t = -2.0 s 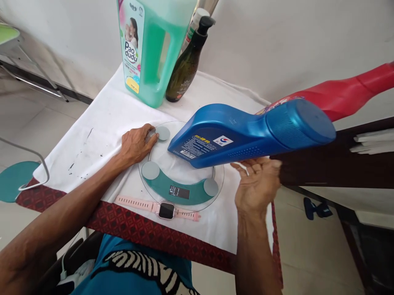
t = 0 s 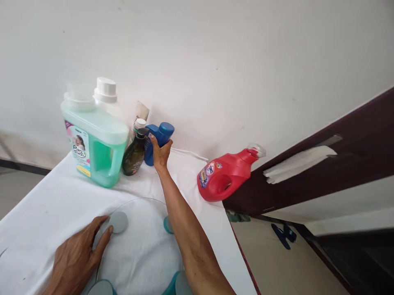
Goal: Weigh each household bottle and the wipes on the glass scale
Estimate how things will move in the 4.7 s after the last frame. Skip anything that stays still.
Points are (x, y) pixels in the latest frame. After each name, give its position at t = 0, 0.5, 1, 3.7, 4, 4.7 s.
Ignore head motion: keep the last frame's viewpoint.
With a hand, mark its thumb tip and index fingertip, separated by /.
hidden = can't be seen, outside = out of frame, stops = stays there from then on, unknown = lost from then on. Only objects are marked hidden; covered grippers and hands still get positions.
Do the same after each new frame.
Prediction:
red OMO detergent bottle: (227, 175) (227, 176) (239, 189) (192, 243) (148, 221) (62, 179)
left hand: (106, 226)/(107, 220) (111, 225)/(108, 221) (109, 227)/(108, 223) (109, 233)/(108, 225) (109, 233)/(108, 230) (106, 232)/(111, 224)
right hand: (152, 135)/(163, 138) (234, 172)/(246, 181) (246, 184)/(246, 204) (203, 270)/(217, 289) unknown

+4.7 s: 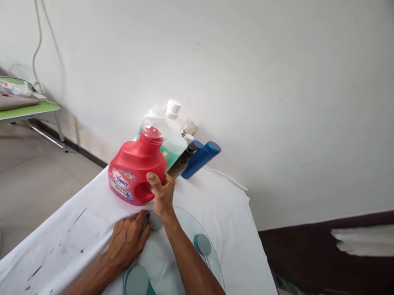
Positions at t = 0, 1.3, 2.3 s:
blue plastic bottle: (199, 158) (231, 188) (256, 294)
left hand: (147, 224)/(149, 218) (154, 230)/(153, 223) (158, 232)/(155, 216)
right hand: (147, 173)/(146, 173) (245, 177)/(249, 175) outside

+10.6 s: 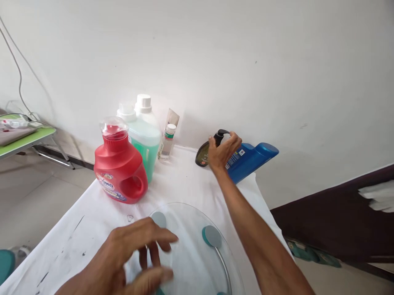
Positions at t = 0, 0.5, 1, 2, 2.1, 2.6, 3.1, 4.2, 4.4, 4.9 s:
clear bottle with white cap and green label: (168, 141) (170, 141) (203, 208) (212, 230) (212, 230) (212, 230) (212, 230) (224, 156) (226, 157) (228, 158)
beige Rejoice tube: (172, 120) (172, 120) (172, 120) (172, 120) (172, 120) (172, 120) (172, 120) (172, 120) (172, 120) (171, 128)
left hand: (164, 251)/(171, 238) (157, 225)/(159, 207) (154, 223)/(157, 209) (157, 225)/(157, 214) (157, 225)/(157, 214) (158, 226)/(158, 215) (158, 227)/(157, 215) (156, 226)/(157, 211) stops
right hand: (208, 137)/(223, 133) (163, 135)/(169, 136) (201, 193)/(200, 187) (271, 266)/(249, 251) (263, 261)/(245, 250) (259, 261)/(242, 253) (235, 274)/(235, 241) (221, 146)/(232, 145) (221, 145)/(242, 143) (166, 126)/(171, 124)

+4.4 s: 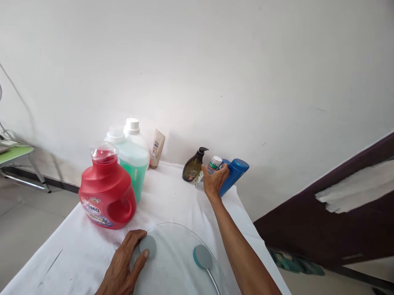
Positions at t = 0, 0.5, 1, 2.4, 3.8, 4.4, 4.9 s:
beige Rejoice tube: (157, 148) (159, 145) (199, 175) (206, 209) (219, 178) (227, 179) (227, 179)
right hand: (203, 162)/(220, 159) (154, 144)/(158, 143) (182, 187)/(184, 189) (245, 268)/(227, 260) (214, 180)/(217, 183) (132, 171)/(135, 170) (129, 162)/(141, 175)

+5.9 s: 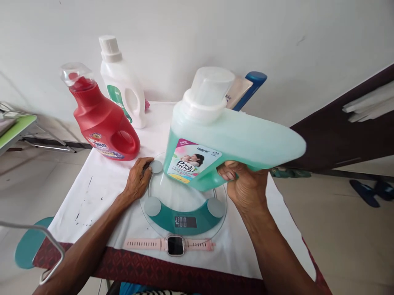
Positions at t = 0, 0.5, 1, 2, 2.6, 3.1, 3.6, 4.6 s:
green Paodudu detergent jug: (215, 143) (214, 142) (214, 142) (215, 148) (273, 121) (268, 116) (260, 108) (260, 108)
white detergent jug with green label: (123, 88) (123, 88) (123, 88) (123, 88) (123, 88) (123, 88) (123, 88) (195, 110)
right hand: (221, 158)/(237, 169) (283, 174)/(232, 167) unknown

